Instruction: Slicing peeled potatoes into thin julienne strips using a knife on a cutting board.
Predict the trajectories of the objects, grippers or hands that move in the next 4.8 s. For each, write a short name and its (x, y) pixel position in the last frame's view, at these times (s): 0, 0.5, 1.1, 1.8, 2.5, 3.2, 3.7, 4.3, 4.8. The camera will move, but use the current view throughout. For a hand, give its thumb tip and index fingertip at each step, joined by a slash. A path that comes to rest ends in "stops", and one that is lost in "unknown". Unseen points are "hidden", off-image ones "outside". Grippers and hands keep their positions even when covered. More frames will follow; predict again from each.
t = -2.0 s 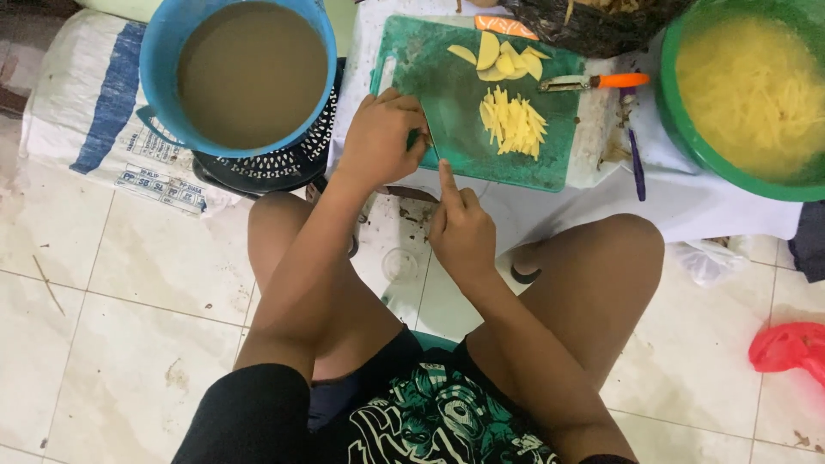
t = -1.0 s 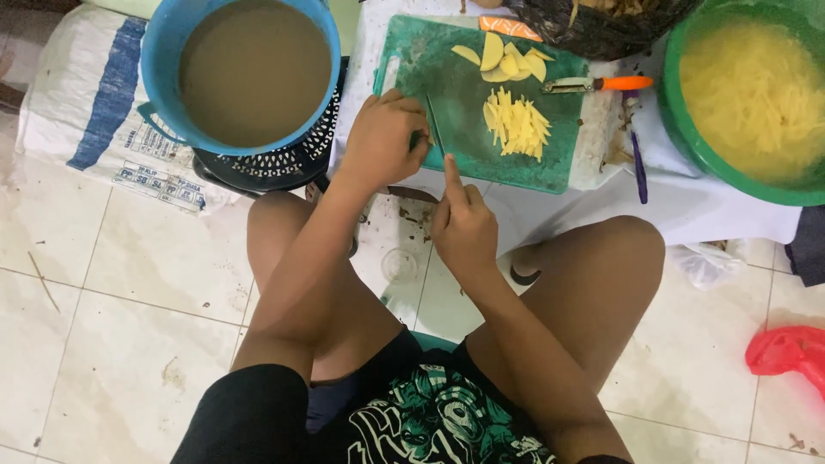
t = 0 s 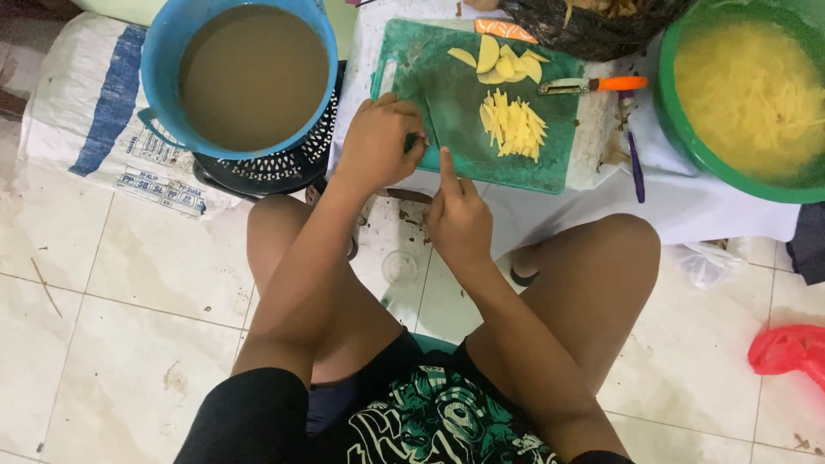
black-handled kitchen knife: (438, 144) (434, 152) (432, 145) (430, 151) (435, 152) (495, 142) (495, 167) (537, 143) (547, 138)
thin potato slice: (425, 139) (425, 139) (423, 138) (421, 137) (420, 130) (493, 121) (494, 119) hidden hidden
left hand: (420, 142)/(420, 141) (419, 141)/(422, 139) (418, 143)/(422, 139) (416, 142)/(418, 138) (404, 125)/(407, 127) (477, 144)/(482, 130) (503, 148)/(498, 134) (468, 84)/(471, 64) (469, 68)/(500, 34)
right hand: (449, 190)/(446, 150) (443, 204)/(438, 163) (443, 189)/(439, 150) (441, 201)/(435, 162) (450, 195)/(446, 157) (511, 183)/(498, 154) (505, 187)/(486, 167) (531, 176)/(540, 144) (541, 172)/(553, 141)

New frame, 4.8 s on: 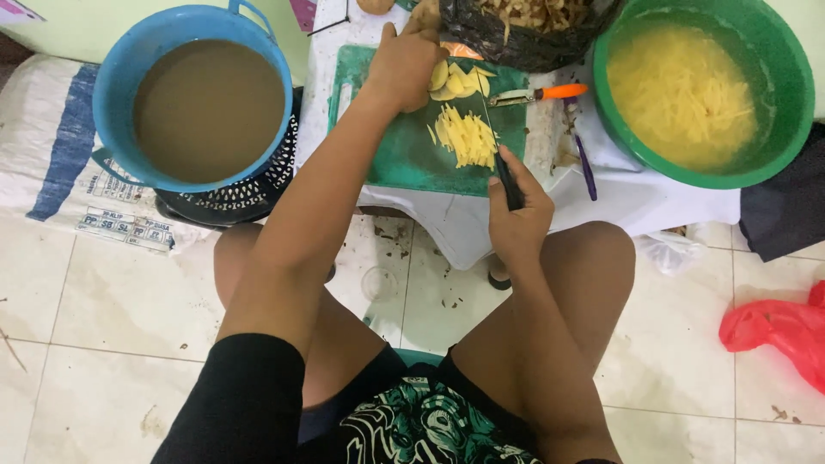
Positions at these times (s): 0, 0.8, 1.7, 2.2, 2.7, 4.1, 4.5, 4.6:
black-handled kitchen knife: (496, 147) (483, 146) (427, 171) (477, 152) (496, 148) (481, 152) (453, 165) (450, 168)
left hand: (422, 85)/(448, 52) (417, 73)/(430, 56) (337, 118)/(348, 108) (372, 131)/(381, 119) (418, 83)/(428, 78) unknown
right hand: (495, 179)/(502, 149) (483, 179)/(488, 149) (435, 201)/(434, 173) (479, 185)/(487, 154) (499, 180)/(506, 148) (487, 178)/(490, 149) (460, 188)/(463, 160) (457, 192)/(460, 163)

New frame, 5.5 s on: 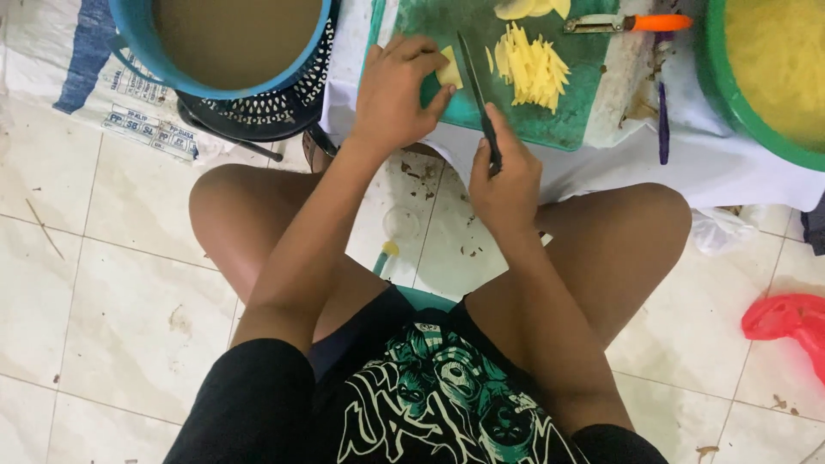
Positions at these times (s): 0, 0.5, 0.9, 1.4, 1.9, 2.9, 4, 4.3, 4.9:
black-handled kitchen knife: (482, 108) (471, 109) (468, 103) (465, 103) (479, 103) (463, 91) (460, 98) (467, 91) (458, 99)
left hand: (452, 86)/(445, 66) (444, 79)/(446, 80) (443, 83)/(448, 84) (440, 81)/(444, 83) (444, 82)/(445, 79) (443, 76)/(446, 85) stops
right hand: (485, 141)/(489, 107) (475, 146)/(479, 109) (470, 151)/(476, 111) (466, 151)/(473, 112) (479, 150)/(486, 110) (464, 143)/(470, 103) (462, 147)/(469, 107) (468, 142)/(475, 101) (460, 151)/(467, 109)

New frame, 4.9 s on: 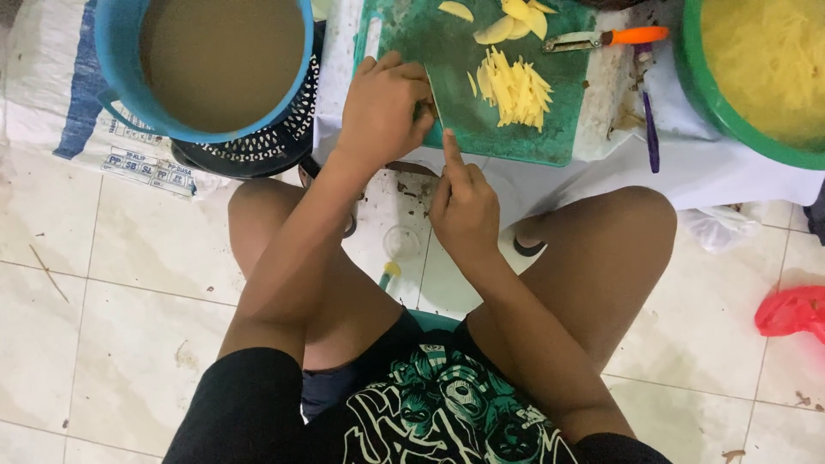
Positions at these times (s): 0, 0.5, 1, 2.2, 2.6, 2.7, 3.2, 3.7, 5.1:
black-handled kitchen knife: (442, 125) (446, 119) (439, 126) (434, 118) (439, 122) (438, 123) (434, 124) (443, 118) (458, 120)
thin potato slice: (433, 107) (430, 107) (429, 108) (426, 106) (426, 105) (427, 106) (427, 105) (423, 102) (450, 93)
left hand: (419, 105)/(424, 114) (420, 107)/(421, 114) (418, 107)/(420, 117) (413, 108)/(416, 117) (413, 110)/(412, 121) (411, 111)/(414, 121) (413, 108)/(417, 118) (408, 108)/(404, 121) (398, 90)/(411, 74)
right hand: (449, 175)/(452, 135) (451, 166)/(455, 130) (447, 175)/(450, 137) (441, 163)/(444, 125) (446, 169)/(450, 133) (443, 170)/(447, 133) (439, 170)/(443, 131) (446, 168)/(452, 129) (466, 162)/(463, 127)

